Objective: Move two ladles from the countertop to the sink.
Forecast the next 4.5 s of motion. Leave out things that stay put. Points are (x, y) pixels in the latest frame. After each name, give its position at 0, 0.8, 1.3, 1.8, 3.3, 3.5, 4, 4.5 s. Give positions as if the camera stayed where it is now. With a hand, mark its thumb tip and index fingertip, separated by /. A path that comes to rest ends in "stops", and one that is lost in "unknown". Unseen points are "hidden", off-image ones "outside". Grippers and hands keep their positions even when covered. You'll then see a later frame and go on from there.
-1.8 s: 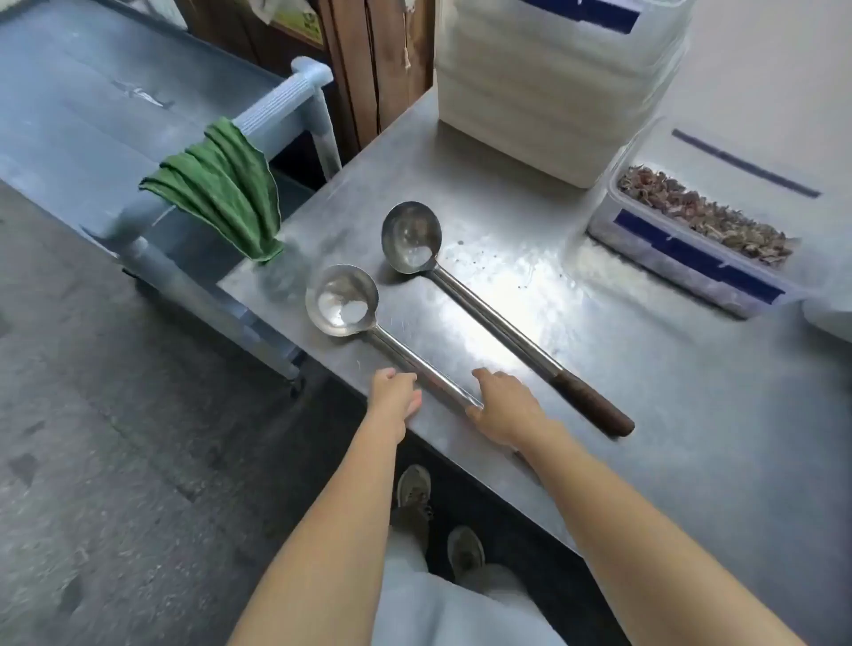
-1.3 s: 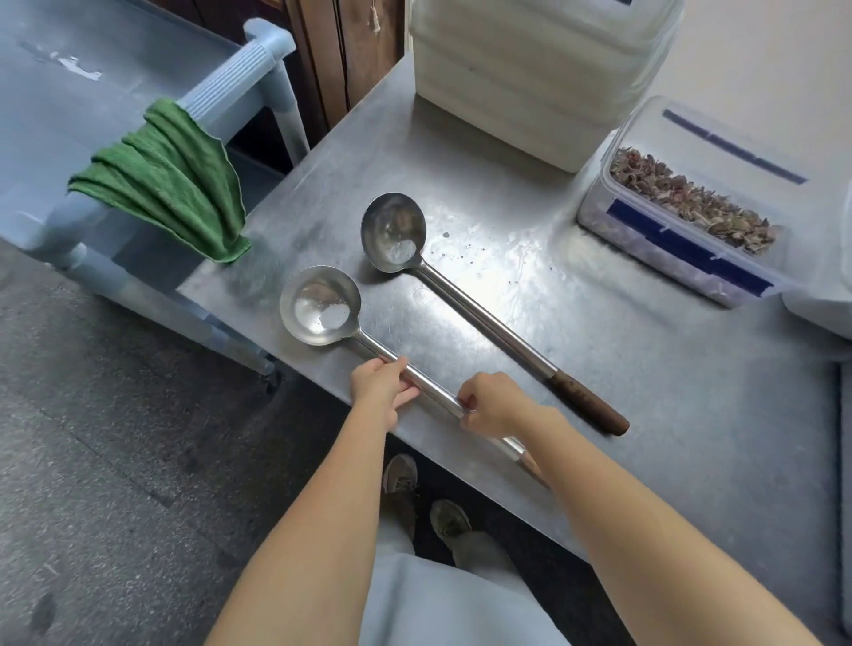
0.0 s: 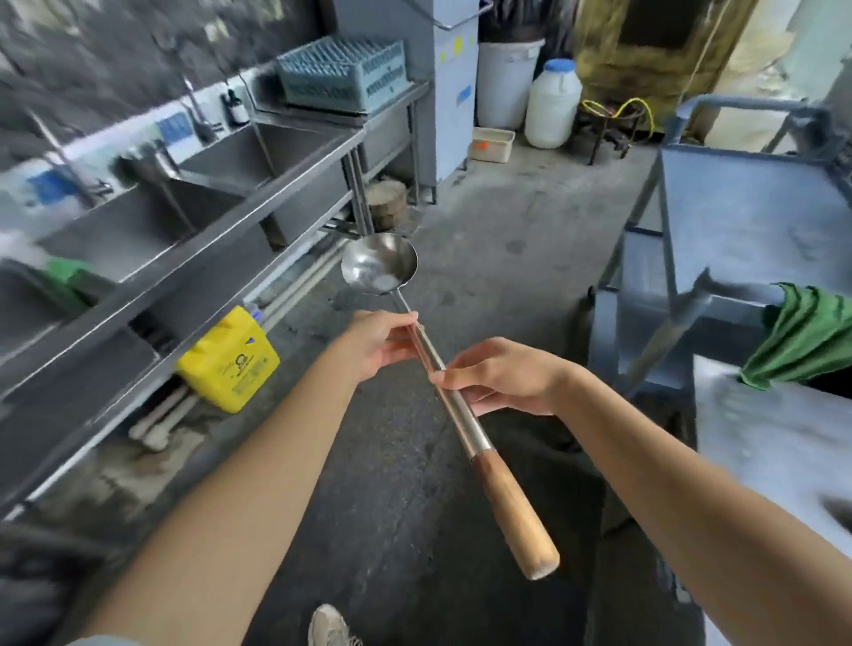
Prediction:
steel ladle with light wooden handle: (437, 369) outside outside outside outside stops
left hand: (419, 320)/(418, 324) outside outside outside outside outside outside outside
right hand: (434, 381)/(440, 393) outside outside outside outside outside outside outside

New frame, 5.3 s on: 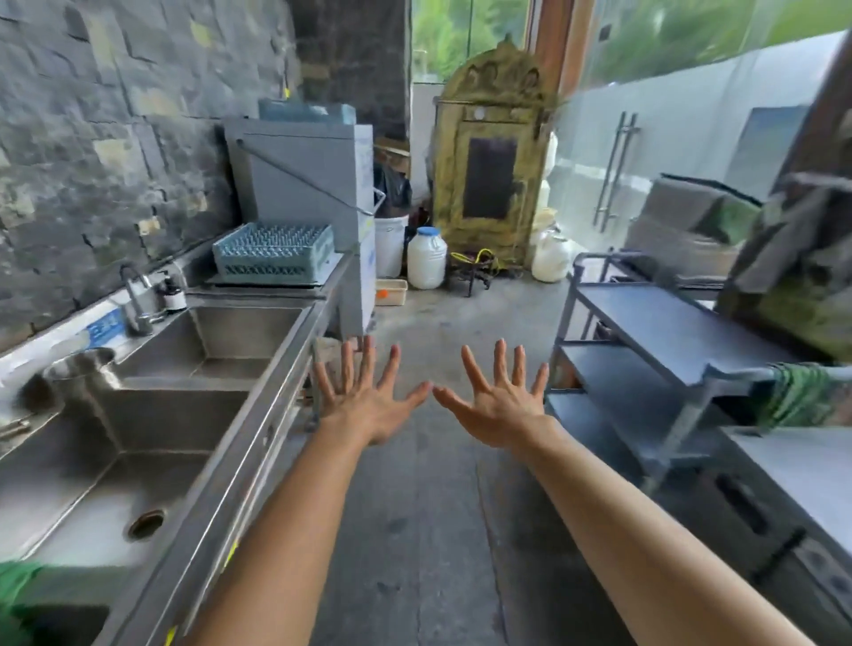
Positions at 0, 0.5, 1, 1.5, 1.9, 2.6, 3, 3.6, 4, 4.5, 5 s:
steel ladle with dark wooden handle: hidden outside outside outside outside outside outside outside outside (796, 473) (584, 491)
left hand: (433, 383)/(396, 341) (736, 401)/(694, 355) outside outside outside outside outside outside outside (760, 442)/(753, 444) (543, 462)/(549, 466)
right hand: (434, 386)/(465, 343) (746, 403)/(787, 377) outside outside outside outside outside outside outside (827, 466)/(814, 481) (597, 486)/(601, 494)

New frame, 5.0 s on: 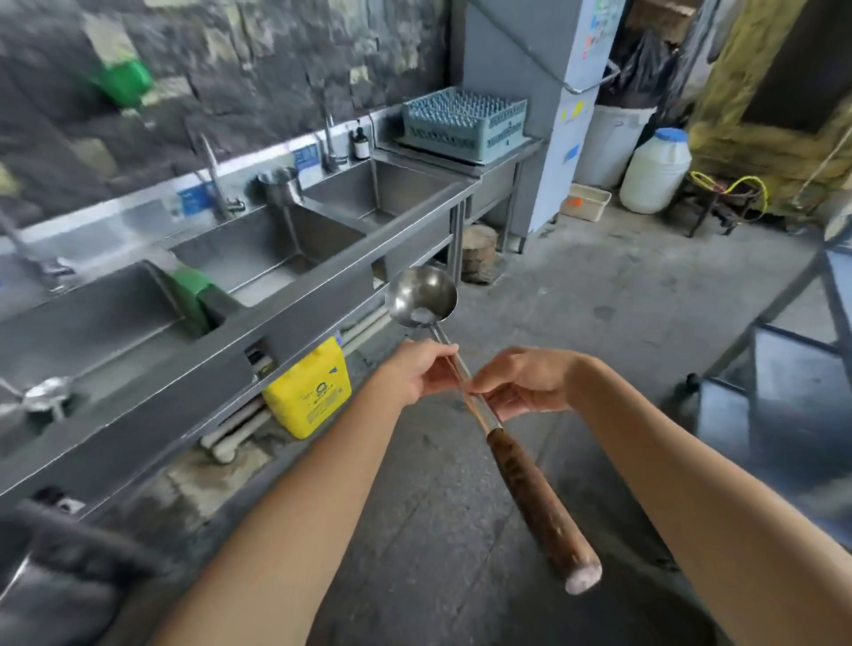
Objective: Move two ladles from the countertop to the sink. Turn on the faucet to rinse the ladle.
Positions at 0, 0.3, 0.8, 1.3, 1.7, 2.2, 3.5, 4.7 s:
steel ladle with dark wooden handle: (475, 397) (311, 356) (161, 318) (79, 312) (12, 342) (13, 391) (17, 387) (4, 353)
left hand: (459, 355)/(456, 358) (314, 333)/(311, 334) (168, 319)/(169, 318) (88, 318)/(94, 319) (33, 356)/(36, 356) (29, 395)/(35, 398) (40, 386)/(38, 391) (46, 277)/(22, 266)
right hand: (470, 391)/(467, 398) (319, 355)/(316, 357) (167, 328)/(167, 332) (89, 326)/(85, 331) (33, 357)/(37, 362) (24, 402)/(33, 405) (51, 359)/(70, 356) (64, 264)/(75, 264)

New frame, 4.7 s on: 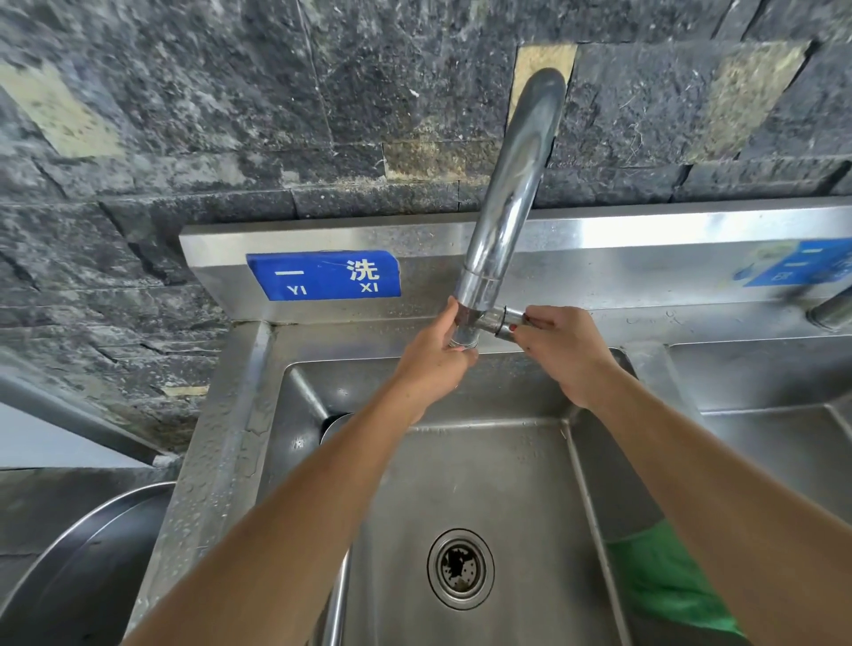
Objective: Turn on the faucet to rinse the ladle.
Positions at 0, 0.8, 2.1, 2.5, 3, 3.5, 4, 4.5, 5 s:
steel ladle with dark wooden handle: (342, 573) (342, 573) (325, 637) outside outside outside outside outside outside
left hand: (477, 352)/(454, 296) (393, 458)/(405, 474) (338, 563)/(336, 553) outside outside outside outside outside (294, 639)/outside
right hand: (520, 336)/(537, 347) (404, 490)/(388, 502) (387, 535)/(380, 535) (400, 542)/(396, 549) (355, 590)/(374, 560) outside/(361, 580) (345, 622)/(387, 575) (338, 636)/(373, 542) (461, 566)/(453, 574)

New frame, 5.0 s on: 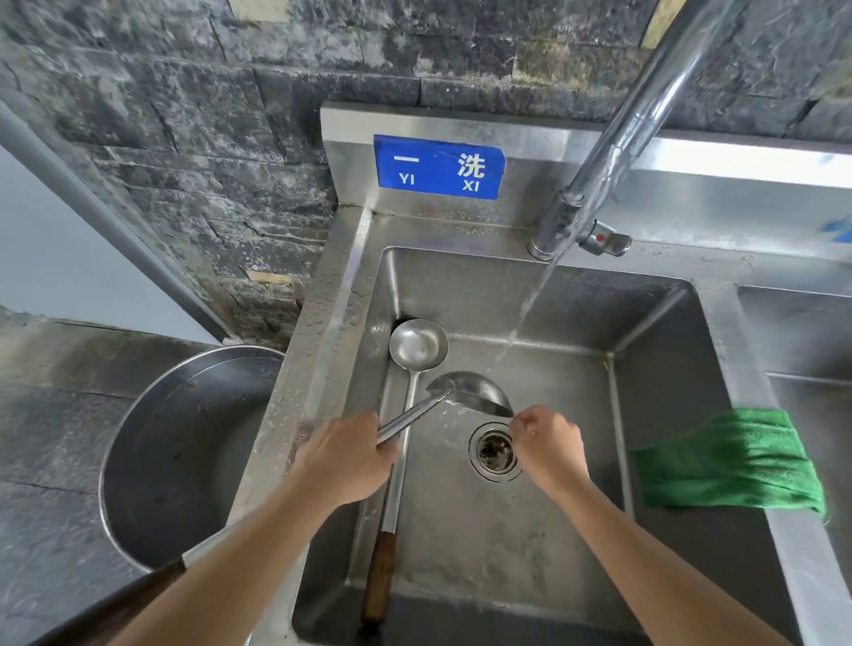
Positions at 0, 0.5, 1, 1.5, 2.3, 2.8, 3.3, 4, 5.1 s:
steel ladle with dark wooden handle: (300, 482) (342, 481) (381, 445) (403, 422) (384, 401) (408, 336) (484, 312) (692, 320) (395, 318)
left hand: (398, 431)/(377, 442) (432, 409)/(416, 421) (470, 384)/(459, 389) (464, 386)/(452, 391) (497, 356)/(481, 356) (542, 309)/(521, 308) (602, 303)/(560, 304) (546, 320)/(506, 307) (495, 318)/(491, 310)
right hand: (519, 424)/(510, 431) (503, 381)/(506, 376) (514, 305)/(510, 328) (481, 324)/(472, 333) (555, 295)/(541, 315) (570, 305)/(558, 319) (606, 301)/(601, 300) (828, 326)/(820, 330) (525, 312)/(510, 313)

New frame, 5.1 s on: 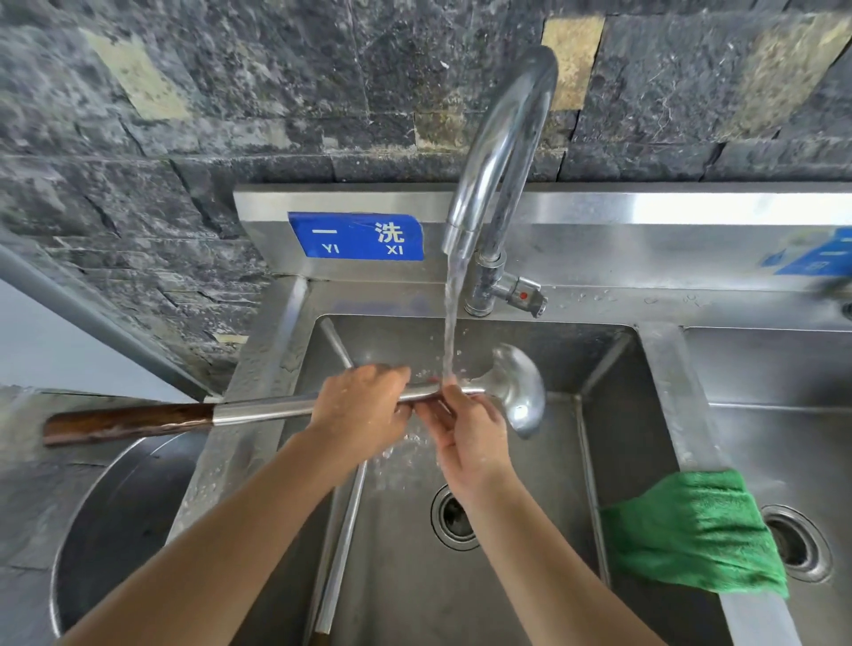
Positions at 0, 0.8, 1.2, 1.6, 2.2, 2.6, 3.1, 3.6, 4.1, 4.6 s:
steel ladle with dark wooden handle: (300, 405) (209, 470) (221, 485) (240, 484) (281, 492) (405, 477) (627, 437) outside outside (837, 615)
left hand: (408, 395)/(405, 385) (363, 436)/(331, 432) (370, 442)/(322, 454) (377, 429)/(337, 459) (394, 427)/(360, 455) (473, 432)/(440, 439) (709, 402)/(664, 395) outside outside (812, 572)/(807, 560)
right hand: (440, 385)/(431, 384) (428, 372)/(424, 388) (429, 382)/(445, 426) (437, 420)/(453, 375) (483, 518)/(493, 507) (514, 511)/(506, 507) (544, 564)/(525, 536) outside outside outside

